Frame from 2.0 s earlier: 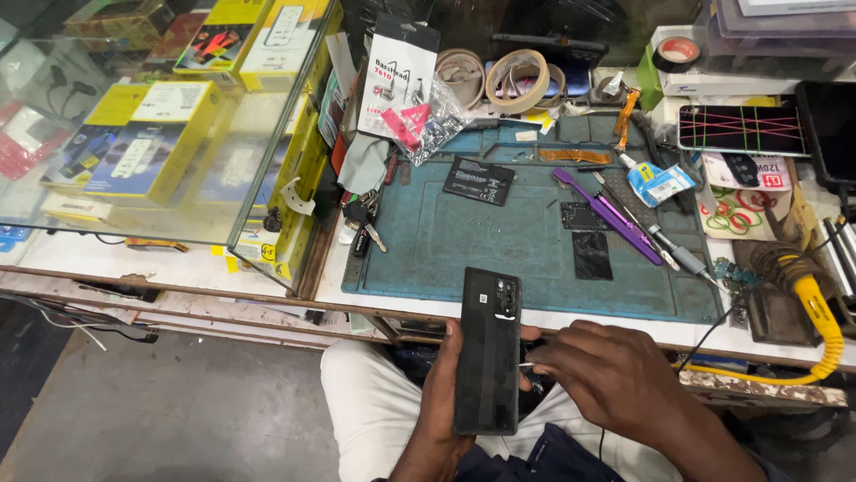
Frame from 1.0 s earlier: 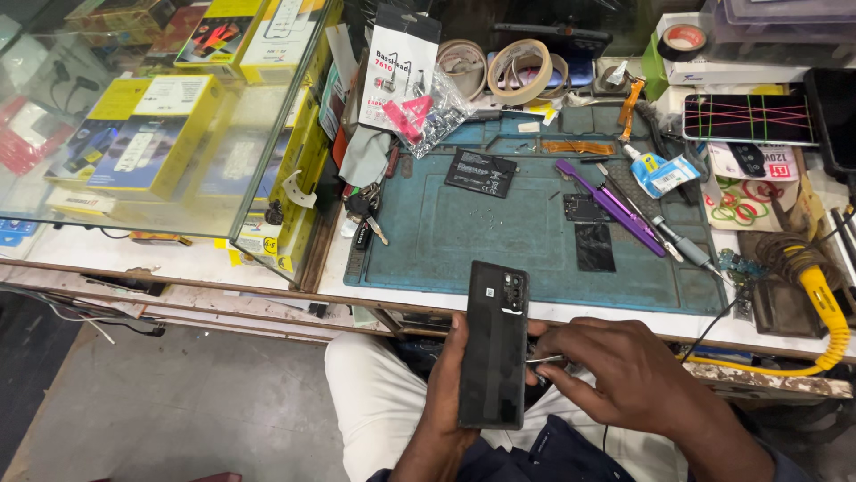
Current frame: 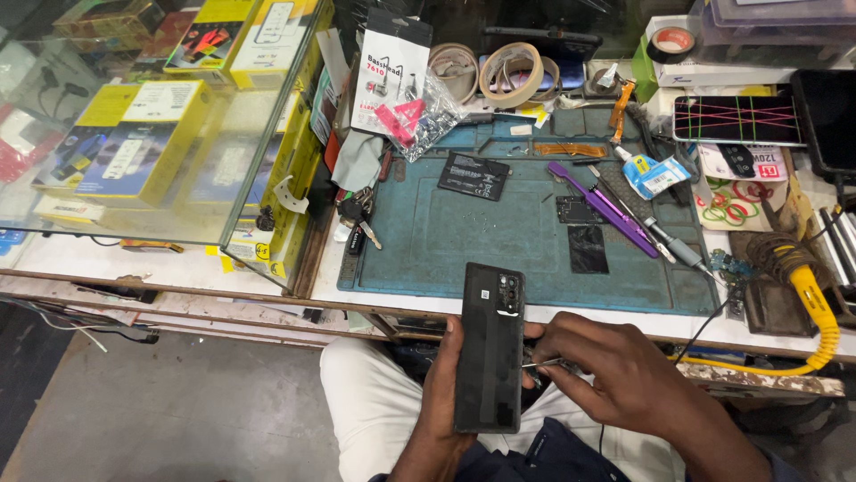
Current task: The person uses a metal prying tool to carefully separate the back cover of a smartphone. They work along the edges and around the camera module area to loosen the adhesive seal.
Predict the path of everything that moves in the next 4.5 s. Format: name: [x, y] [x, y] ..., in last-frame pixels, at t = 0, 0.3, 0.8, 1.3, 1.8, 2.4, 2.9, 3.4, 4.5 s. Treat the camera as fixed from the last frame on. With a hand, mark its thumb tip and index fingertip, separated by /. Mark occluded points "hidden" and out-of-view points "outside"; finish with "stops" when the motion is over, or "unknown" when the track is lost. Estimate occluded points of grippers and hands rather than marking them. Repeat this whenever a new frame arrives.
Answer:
black smartphone: [490, 348] [487, 346] [486, 345] [487, 346] [478, 342] [468, 342] [468, 340] [466, 335] [461, 333]
metal tweezers: [548, 363] [534, 360] [541, 362] [541, 359] [542, 342] hidden hidden hidden hidden
left hand: [444, 318]/[512, 315] [444, 316]/[514, 317] [442, 314]/[517, 320] [441, 311]/[528, 320] [427, 314]/[502, 306] [419, 316]/[482, 294] [417, 316]/[480, 295] [416, 317]/[481, 293] [408, 317]/[471, 287]
right hand: [549, 375]/[546, 358] [548, 369]/[545, 353] [547, 361]/[533, 356] [551, 347]/[537, 353] [557, 339]/[548, 334] [591, 300]/[579, 283] [585, 291]/[572, 279] [576, 298]/[566, 288] [603, 292]/[589, 273]

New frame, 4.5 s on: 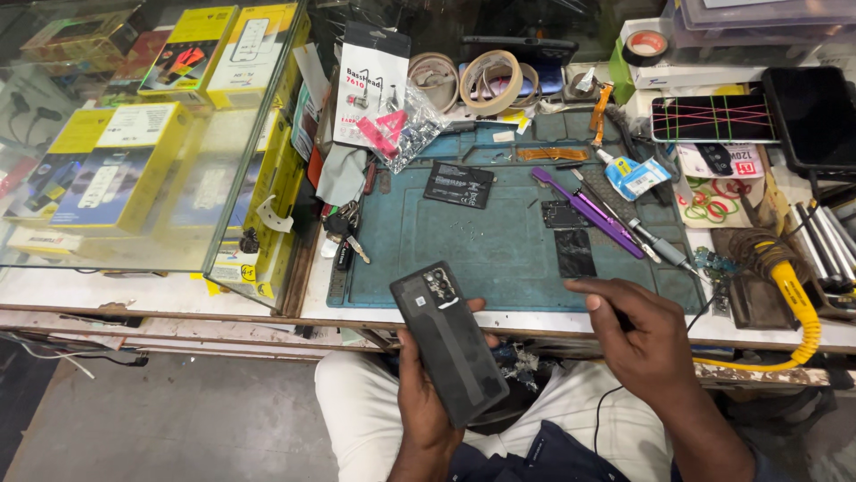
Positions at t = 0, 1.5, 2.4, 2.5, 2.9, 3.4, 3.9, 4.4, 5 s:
black smartphone: [449, 344] [461, 317] [481, 301] [478, 301] [480, 298] [485, 304] [491, 313] stops
metal tweezers: hidden [583, 326] [570, 285] [567, 292] [590, 281] [565, 288] [567, 294] stops
left hand: [396, 331]/[458, 297] [470, 333]/[472, 333] [476, 351]/[455, 324] [477, 353]/[458, 294] [478, 345]/[462, 284] [482, 337]/[468, 287] [470, 347]/[472, 294] stops
right hand: [590, 297]/[575, 278] [542, 304]/[525, 283] [529, 279]/[525, 265] [527, 281]/[523, 267] [548, 262]/[537, 239] [530, 295]/[527, 280] [536, 305]/[538, 298] stops

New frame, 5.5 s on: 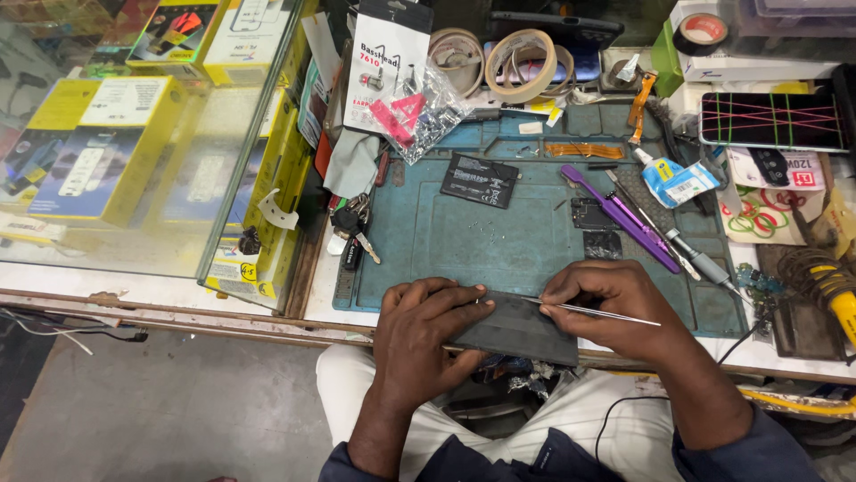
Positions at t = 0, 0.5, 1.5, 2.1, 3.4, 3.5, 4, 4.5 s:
metal tweezers: [591, 311] [589, 310] [591, 310] [579, 319] [575, 321] [575, 321] [603, 299] [608, 278]
left hand: [485, 354]/[488, 304] [481, 356]/[489, 307] [480, 357]/[486, 308] [479, 357]/[488, 307] [477, 354]/[486, 307] [478, 353]/[487, 306] [482, 357]/[486, 306] [464, 350]/[484, 307]
right hand: [551, 317]/[552, 311] [546, 315]/[547, 306] [544, 312]/[546, 305] [542, 321]/[540, 312] [540, 321]/[530, 307] [538, 320]/[530, 306] [550, 293]/[552, 280] [573, 268]/[554, 242]

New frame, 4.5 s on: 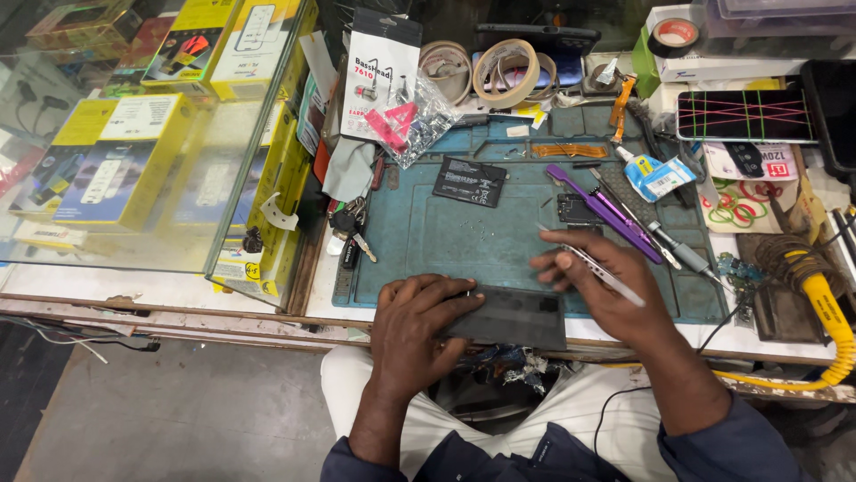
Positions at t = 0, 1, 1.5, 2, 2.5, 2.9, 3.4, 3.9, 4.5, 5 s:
black smartphone: [500, 316] [482, 369] [489, 382] [491, 385] [498, 390] [502, 389] [511, 391] stops
metal tweezers: [594, 268] [594, 368] [589, 378] [558, 381] [557, 382] [562, 384] [567, 387] [566, 390] [573, 398] [566, 391]
left hand: [461, 340]/[478, 299] [436, 375]/[470, 307] [425, 373]/[510, 321] [438, 362]/[518, 338] [447, 367]/[519, 344] [450, 364]/[527, 348] [460, 363]/[534, 349] [465, 361]/[539, 351] stops
right hand: [561, 259]/[543, 236] [545, 370]/[546, 347] [602, 368]/[589, 318] [569, 395]/[558, 364] [566, 396]/[558, 365] [571, 393]/[566, 375] [574, 392]/[587, 385] [578, 399]/[578, 380] [583, 412]/[573, 392] [587, 402]/[572, 384]

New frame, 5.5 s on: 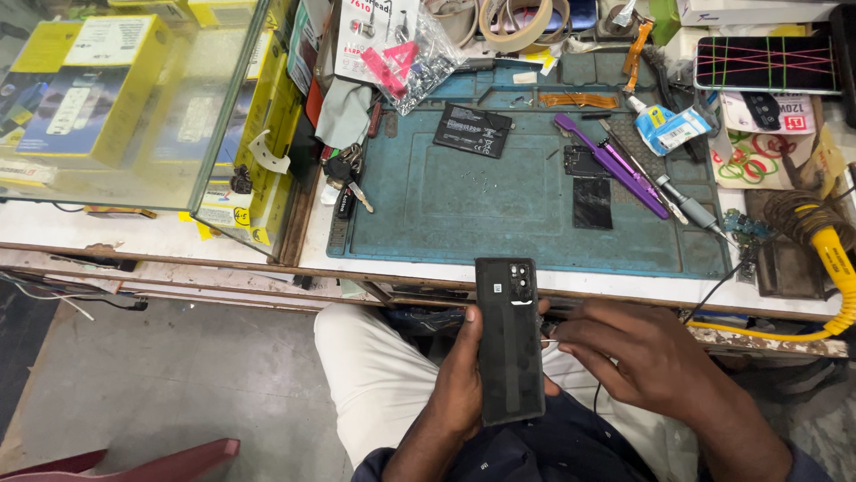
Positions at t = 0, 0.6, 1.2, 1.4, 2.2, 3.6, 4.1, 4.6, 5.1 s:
metal tweezers: [562, 343] [566, 344] [564, 338] [566, 341] [568, 337] [562, 323] hidden hidden hidden
right hand: [575, 355]/[566, 336] [568, 357]/[570, 334] [579, 348]/[562, 328] [570, 353]/[569, 333] [572, 349]/[575, 330] [571, 332]/[564, 313] [600, 308]/[598, 303] [606, 297]/[608, 291] [615, 278]/[604, 266]

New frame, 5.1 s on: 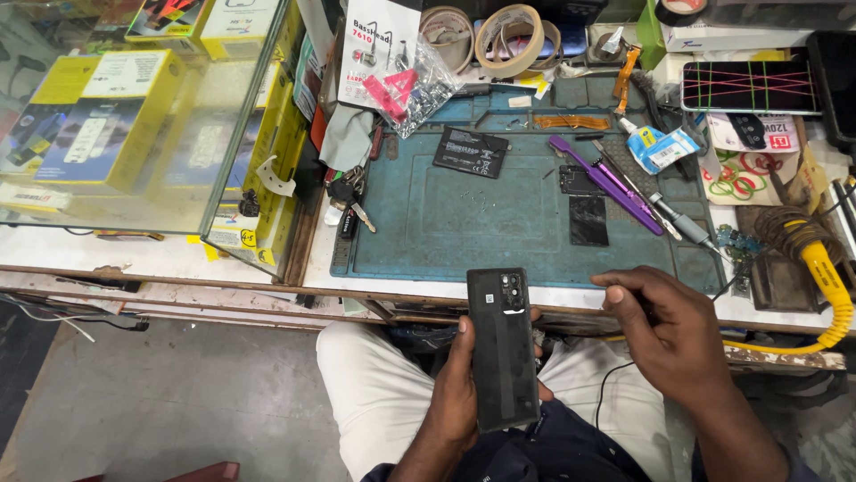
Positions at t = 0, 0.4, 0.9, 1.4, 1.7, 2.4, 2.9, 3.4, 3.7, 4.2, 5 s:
black smartphone: [503, 349] [499, 346] [462, 333] [440, 333] [429, 335] [441, 335] [462, 325] [479, 326] [477, 322] [491, 312] [499, 283]
metal tweezers: hidden hidden hidden [552, 317] [537, 312] [574, 304] [600, 299] [616, 323] [621, 328] [606, 304] [619, 248]
left hand: [455, 318]/[530, 314] [452, 318]/[521, 312] [407, 325]/[471, 290] [385, 329]/[450, 283] [375, 341]/[421, 290] [384, 330]/[451, 283] [404, 316]/[473, 276] [476, 314]/[484, 278] [475, 311]/[482, 292] [486, 312]/[504, 312] [469, 297]/[492, 319]
right hand: [611, 291]/[600, 280] [618, 278]/[610, 267] [605, 288]/[595, 254] [549, 328]/[530, 289] [531, 322]/[519, 282] [559, 326]/[565, 270] [618, 289]/[625, 253] [580, 308]/[578, 279] [578, 310]/[566, 289] [555, 305]/[555, 279] [601, 227]/[596, 201]

